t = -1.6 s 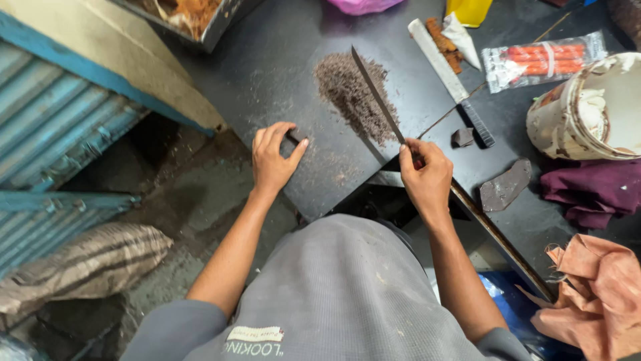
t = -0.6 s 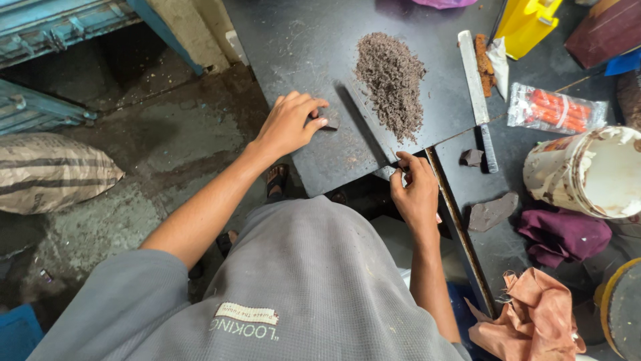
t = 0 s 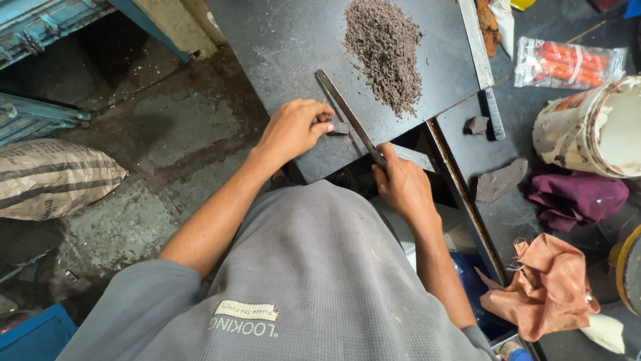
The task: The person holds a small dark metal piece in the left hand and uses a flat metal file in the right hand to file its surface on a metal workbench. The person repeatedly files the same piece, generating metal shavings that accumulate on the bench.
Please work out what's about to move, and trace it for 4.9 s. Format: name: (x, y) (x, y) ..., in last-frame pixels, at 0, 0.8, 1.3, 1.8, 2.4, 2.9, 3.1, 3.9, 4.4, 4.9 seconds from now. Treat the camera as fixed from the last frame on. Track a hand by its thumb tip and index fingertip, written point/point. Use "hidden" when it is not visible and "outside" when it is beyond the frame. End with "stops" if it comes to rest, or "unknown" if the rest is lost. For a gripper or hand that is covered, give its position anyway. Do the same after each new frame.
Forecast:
long flat metal blade (file or knife): (354, 122) (348, 130) (342, 132) (345, 126) (345, 120) (348, 129) (348, 128) (342, 130) stops
small dark chunk: (337, 127) (330, 131) (330, 131) (330, 131) (335, 135) (345, 137) (344, 140) (341, 140) stops
left hand: (331, 127)/(331, 116) (364, 46)/(339, 13) (361, 47)/(334, 17) (340, 49)/(324, 29) (331, 139)/(329, 131) (334, 127)/(334, 130) (333, 128)/(334, 129) (330, 126)/(330, 129) (327, 128)/(329, 129) (328, 142)/(323, 134)
right hand: (375, 167)/(382, 153) (366, 170)/(375, 164) (366, 183)/(370, 166) (367, 174)/(374, 163) (368, 173)/(377, 165) (372, 175)/(375, 164) (373, 176)/(375, 162) (366, 176)/(367, 163) (360, 173)/(363, 161) (364, 182)/(366, 169)

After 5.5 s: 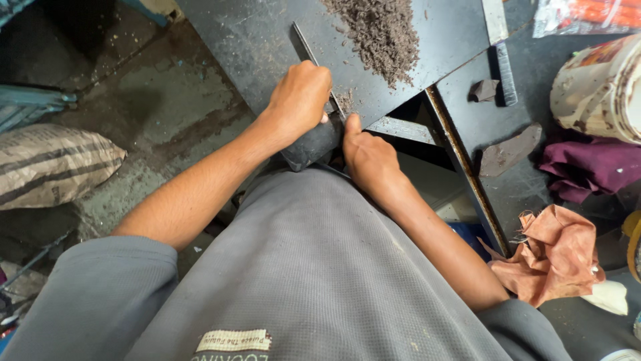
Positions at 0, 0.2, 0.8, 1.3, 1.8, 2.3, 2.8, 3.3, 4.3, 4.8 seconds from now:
long flat metal blade (file or knife): (333, 95) (331, 93) (329, 96) (326, 96) (319, 83) (323, 84) (320, 82) (320, 81) (318, 80) (315, 78)
small dark chunk: (330, 106) (329, 105) (326, 107) (323, 108) (323, 103) (324, 103) (322, 104) (322, 107) (319, 102) (316, 102)
right hand: (355, 145)/(356, 128) (351, 152)/(357, 130) (354, 142)/(358, 131) (355, 149)/(356, 133) (357, 139)/(357, 129) (357, 144)/(358, 131) (350, 138)/(351, 129) (349, 144)/(351, 129) (344, 140)/(347, 130) (344, 136)/(345, 124)

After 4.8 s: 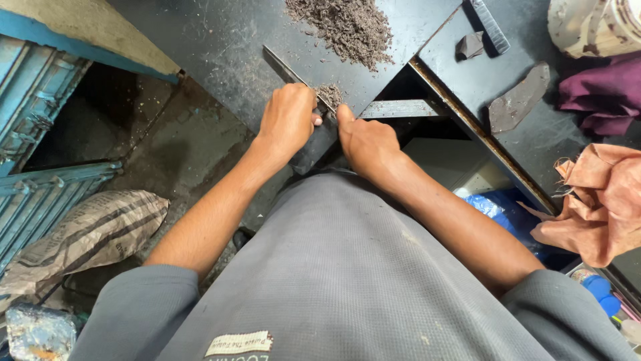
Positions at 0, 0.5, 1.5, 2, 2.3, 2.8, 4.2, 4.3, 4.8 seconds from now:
long flat metal blade (file or knife): (311, 88) (317, 91) (326, 85) (323, 81) (320, 82) (319, 84) (319, 76) (320, 79) (321, 96)
small dark chunk: (319, 110) (321, 106) (312, 93) (326, 103) (323, 109) (322, 110) (301, 109) stops
left hand: (314, 116)/(305, 110) (314, 110)/(303, 105) (309, 99)/(310, 92) (330, 108)/(326, 105) (331, 108)/(324, 108) (330, 107)/(324, 109) (299, 109)/(294, 98) (301, 115)/(281, 94) (307, 124)/(291, 100)
right hand: (355, 135)/(352, 122) (359, 137)/(357, 125) (369, 147)/(370, 126) (360, 148)/(365, 123) (361, 139)/(361, 121) (357, 135)/(357, 120) (367, 141)/(364, 113) (371, 140)/(368, 116) (370, 149)/(370, 131)

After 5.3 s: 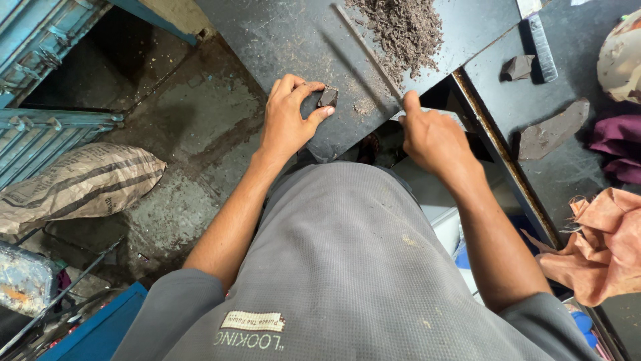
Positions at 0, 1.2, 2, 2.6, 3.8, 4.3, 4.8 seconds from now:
long flat metal blade (file or knife): (375, 59) (388, 56) (367, 80) (358, 88) (355, 87) (353, 89) (350, 95)
small dark chunk: (327, 98) (310, 97) (326, 101) (341, 104) (347, 104) stops
left hand: (331, 112)/(321, 86) (311, 108)/(304, 92) (325, 114)/(322, 93) (336, 114)/(341, 95) (350, 116)/(346, 93) (342, 105)/(337, 97) (338, 102)/(338, 100)
right hand: (404, 122)/(413, 110) (421, 116)/(432, 107) (394, 134)/(409, 125) (391, 139)/(401, 128) (386, 141)/(395, 131) (394, 150)/(395, 130) (387, 141)/(390, 135)

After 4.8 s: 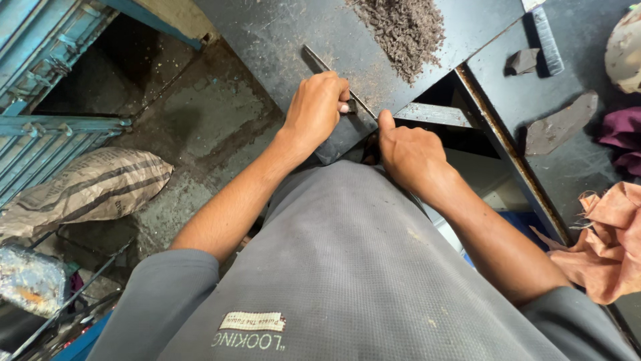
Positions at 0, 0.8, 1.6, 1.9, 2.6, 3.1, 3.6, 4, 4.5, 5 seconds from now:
long flat metal blade (file or knife): (352, 93) (353, 95) (351, 97) (357, 95) (354, 97) (351, 92) (353, 93) (347, 88) (339, 82) (343, 80)

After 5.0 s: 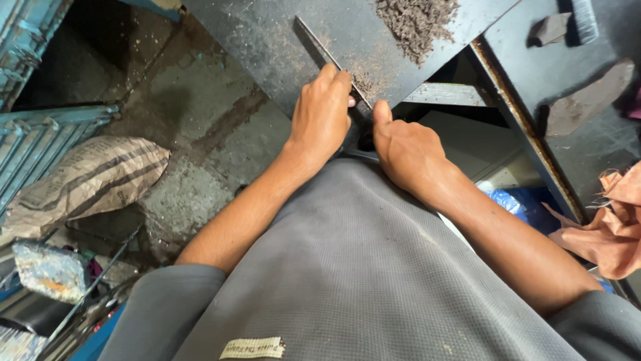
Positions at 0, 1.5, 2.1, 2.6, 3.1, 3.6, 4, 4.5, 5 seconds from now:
long flat metal blade (file or knife): (342, 70) (337, 58) (343, 76) (355, 75) (366, 59) (368, 60) (360, 91) (345, 76) (343, 73)
small dark chunk: (355, 98) (351, 101) (350, 98) (353, 89) (352, 95) (326, 79) (280, 87) (314, 96) (324, 90)
left hand: (339, 99)/(343, 90) (344, 102)/(342, 96) (348, 100)/(340, 95) (347, 93)/(335, 87) (357, 103)/(346, 85) (333, 82)/(325, 68) (289, 93)/(279, 75) (319, 105)/(315, 85) (320, 98)/(315, 79)
right hand: (388, 133)/(390, 123) (383, 139)/(384, 111) (383, 145)/(391, 123) (392, 135)/(403, 126) (398, 117)/(412, 113) (399, 122)/(413, 117) (405, 134)/(419, 129) (389, 123)/(402, 115) (380, 122)/(393, 117)

